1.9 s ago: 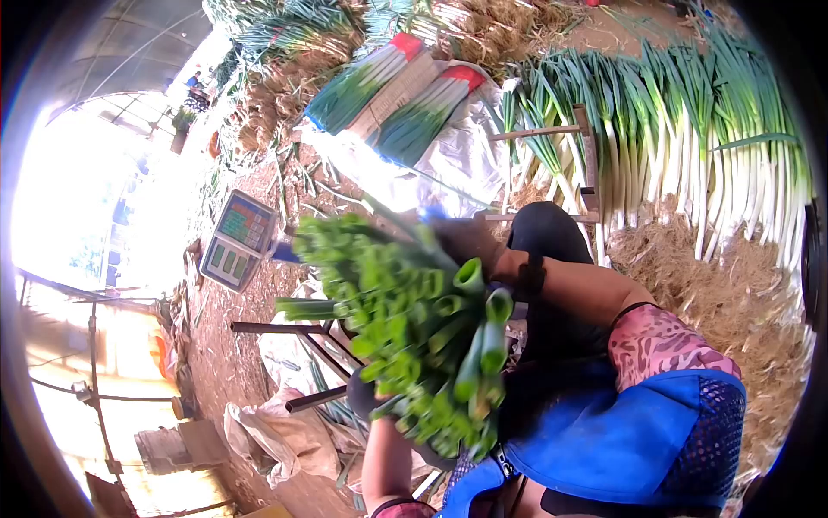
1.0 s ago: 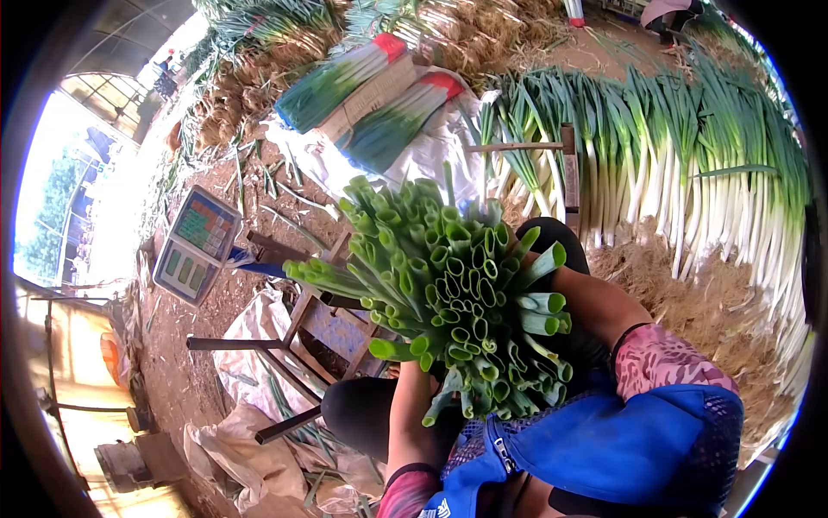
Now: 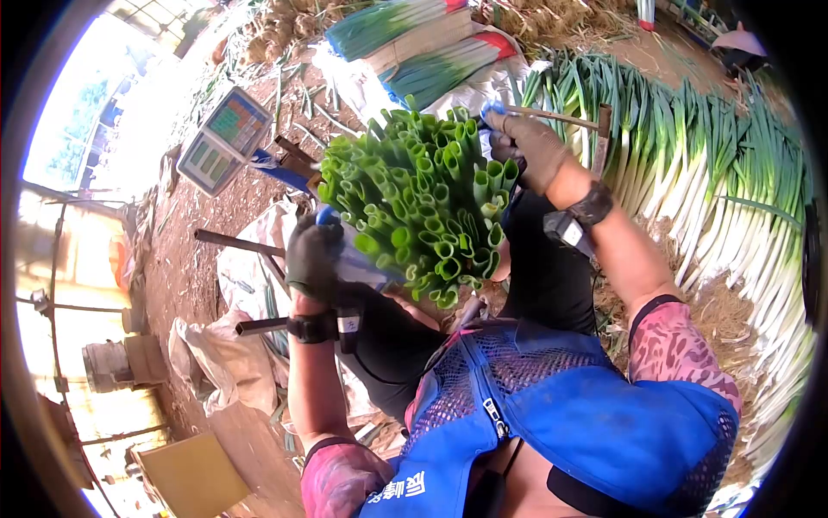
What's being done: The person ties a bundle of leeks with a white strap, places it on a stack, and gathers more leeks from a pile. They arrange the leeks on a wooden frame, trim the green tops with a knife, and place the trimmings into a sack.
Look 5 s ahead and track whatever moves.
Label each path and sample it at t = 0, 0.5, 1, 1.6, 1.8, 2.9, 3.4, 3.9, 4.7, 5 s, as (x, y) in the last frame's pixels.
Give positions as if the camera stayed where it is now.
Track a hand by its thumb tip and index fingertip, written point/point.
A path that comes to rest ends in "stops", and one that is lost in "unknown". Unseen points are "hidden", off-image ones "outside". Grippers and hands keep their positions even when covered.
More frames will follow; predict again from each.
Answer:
leek bundle in blue mesh bag with red end: (420, 207) (417, 266) (377, 226) (367, 254) (370, 243) (318, 297) (333, 366) (326, 351) (373, 280) (385, 249)
white strap: hidden hidden hidden hidden hidden (184, 333) (108, 325) (92, 106) (349, 79) (394, 104)
left hand: (326, 226)/(333, 215) (325, 275)/(333, 270) (286, 226)/(298, 225) (316, 319)/(314, 312) (344, 324)/(345, 313) (150, 400)/(154, 376) unknown
right hand: (489, 128)/(481, 136) (481, 157)/(483, 165) (423, 102)/(425, 86) (461, 185)/(462, 184) (476, 186)/(482, 172) (398, 211)/(392, 157) (207, 331)/(180, 262) unknown

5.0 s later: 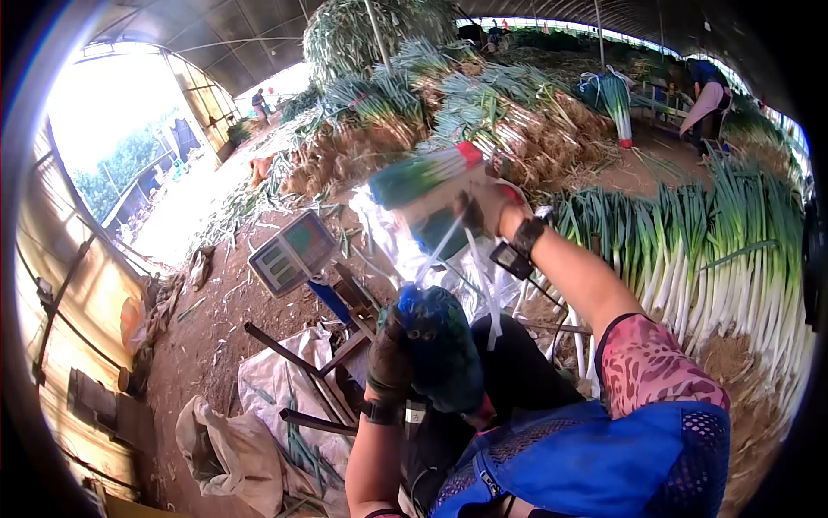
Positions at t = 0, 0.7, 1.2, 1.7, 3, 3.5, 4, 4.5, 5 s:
leek bundle in blue mesh bag with red end: (442, 350) (449, 354) (435, 337) (422, 341) (436, 362) (434, 358) (424, 348) stops
white strap: (442, 249) (470, 304) (505, 377) (433, 388) (474, 353) (494, 371) (482, 364) (492, 374) (486, 375)
left hand: (390, 311)/(423, 296) (446, 296)/(452, 300) (417, 349)/(423, 341) (415, 351)/(414, 359) (401, 357)/(393, 360) (407, 352)/(407, 352) (415, 361)/(417, 344) (415, 344)/(411, 330) (414, 343)/(410, 330)
right hand: (470, 186)/(467, 188) (459, 314)/(446, 291) (437, 357)/(450, 348) (454, 389)/(458, 387) (385, 329)/(376, 312) (423, 357)/(412, 347) (425, 343)/(428, 339) (423, 338)/(423, 328) (423, 329)/(426, 325)

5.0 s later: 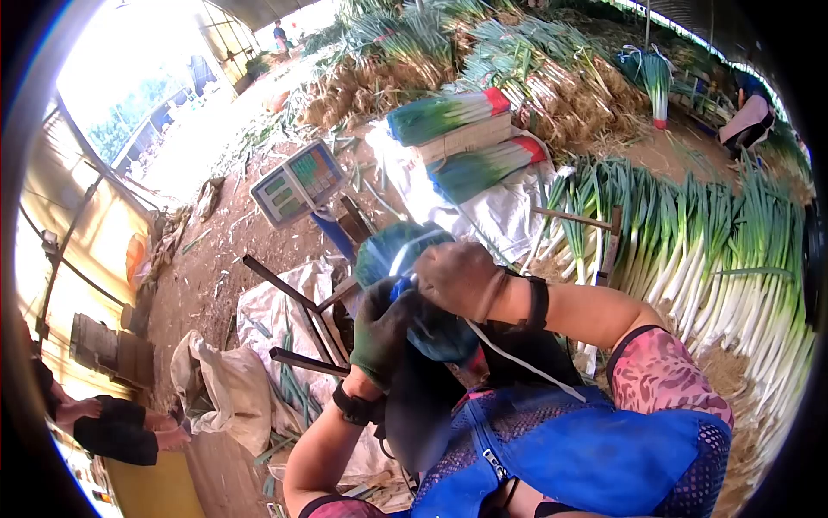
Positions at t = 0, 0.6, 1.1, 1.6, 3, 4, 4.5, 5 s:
leek bundle in blue mesh bag with red end: (420, 295) (430, 293) (454, 296) (452, 269) (403, 381) (393, 416) (324, 323) (542, 193)
white strap: (485, 339) (431, 274) (487, 220) (477, 218) hidden hidden hidden hidden
left hand: (411, 293)/(410, 278) (410, 297)/(400, 288) (451, 259)/(443, 250) (439, 269)/(440, 250) (262, 481)/(273, 468) (377, 476)/(357, 467) (243, 372)/(246, 363) (495, 156)/(507, 170)
right hand: (424, 279)/(428, 275) (446, 272)/(452, 262) (524, 193)/(517, 181) (500, 207)/(509, 192) (518, 307)/(516, 304) (458, 370)/(435, 353) (475, 335)/(449, 289) (515, 288)/(514, 259)

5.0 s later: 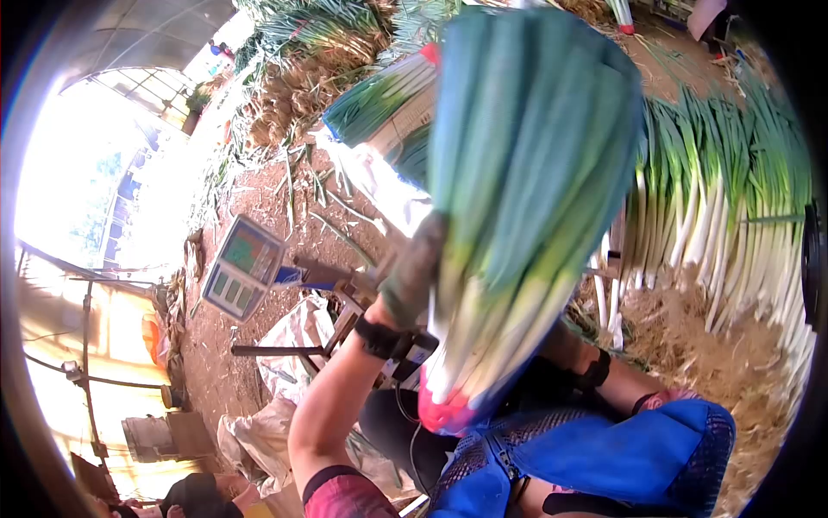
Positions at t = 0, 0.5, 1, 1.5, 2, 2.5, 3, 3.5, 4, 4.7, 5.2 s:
leek bundle in blue mesh bag with red end: (517, 220) (458, 146) (448, 131) (439, 134) (450, 139) (457, 127) (457, 131) (454, 136) (446, 141) (446, 128) (446, 123)
left hand: (425, 219)/(457, 205) (418, 85)/(419, 79) (405, 177)/(396, 172) (394, 160)/(388, 160) (405, 172)/(394, 171) (414, 152)/(398, 146) (421, 164)/(421, 142) (407, 149)/(391, 150) (397, 168)/(396, 172) (408, 159)/(404, 167) (456, 145)/(451, 155)
right hand: (507, 343)/(500, 305) (461, 146)/(452, 129) (442, 152)/(445, 147) (430, 132)/(429, 139) (441, 142)/(443, 145) (466, 128)/(472, 134) (478, 146)/(478, 141) (472, 121)/(482, 127) (440, 136)/(447, 144) (490, 213)/(490, 219) (515, 206)/(520, 197)

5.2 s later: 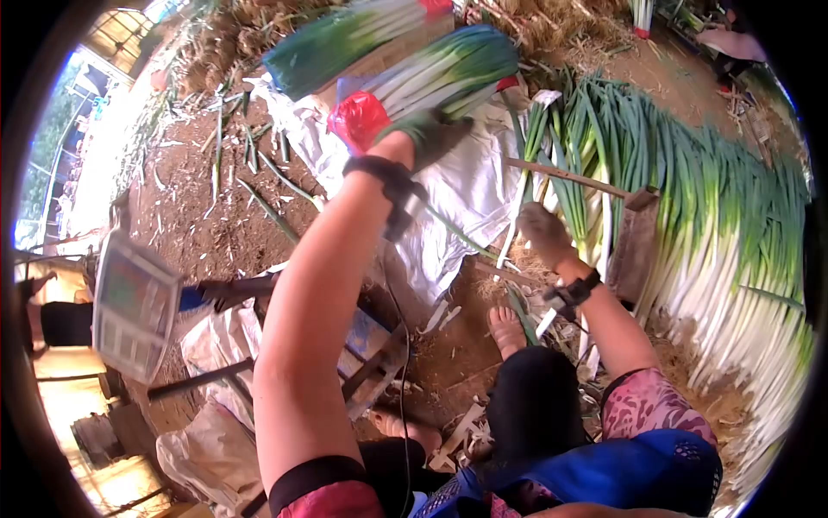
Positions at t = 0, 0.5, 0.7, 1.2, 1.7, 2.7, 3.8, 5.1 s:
small wooden stool: (618, 243) (606, 239) (610, 247) (556, 199) (516, 207) (429, 191) (366, 249) (366, 253)
left hand: (467, 129)/(450, 138) outside outside outside outside outside/(306, 510) outside/(317, 507) outside/(314, 507)
right hand: (521, 224)/(527, 210) (624, 241)/(620, 249) (643, 246)/(640, 249) (607, 197)/(612, 188) (557, 200)/(567, 185) (451, 170)/(454, 156) (414, 233)/(428, 230) (396, 262)/(411, 237)

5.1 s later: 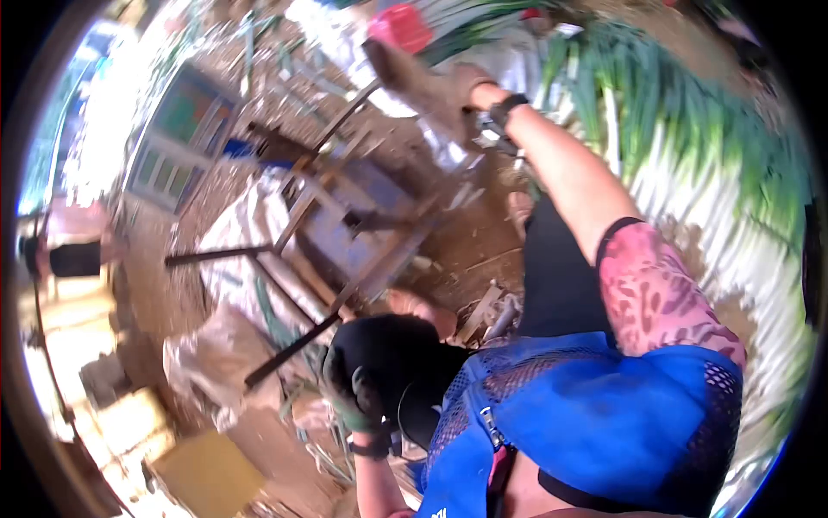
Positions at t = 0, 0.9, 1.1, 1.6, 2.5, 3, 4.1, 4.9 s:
bunch of loose untrimmed leeks: (647, 129) (647, 129) (647, 129) (738, 189) (706, 184) (703, 176) (698, 160) (656, 192)
left hand: (360, 373)/(333, 351) (598, 259)/(610, 241) (651, 259)/(659, 246) (673, 230)/(670, 225) (677, 211)/(660, 200) (656, 214)/(666, 214) (664, 171)/(675, 191) (668, 259)/(652, 256)
right hand: (439, 104)/(452, 90) (679, 247)/(679, 253) (715, 225)/(726, 240) (744, 202)/(741, 213) (712, 207)/(720, 232) (702, 201)/(719, 222) (708, 192)/(684, 195) (680, 225)/(650, 213)

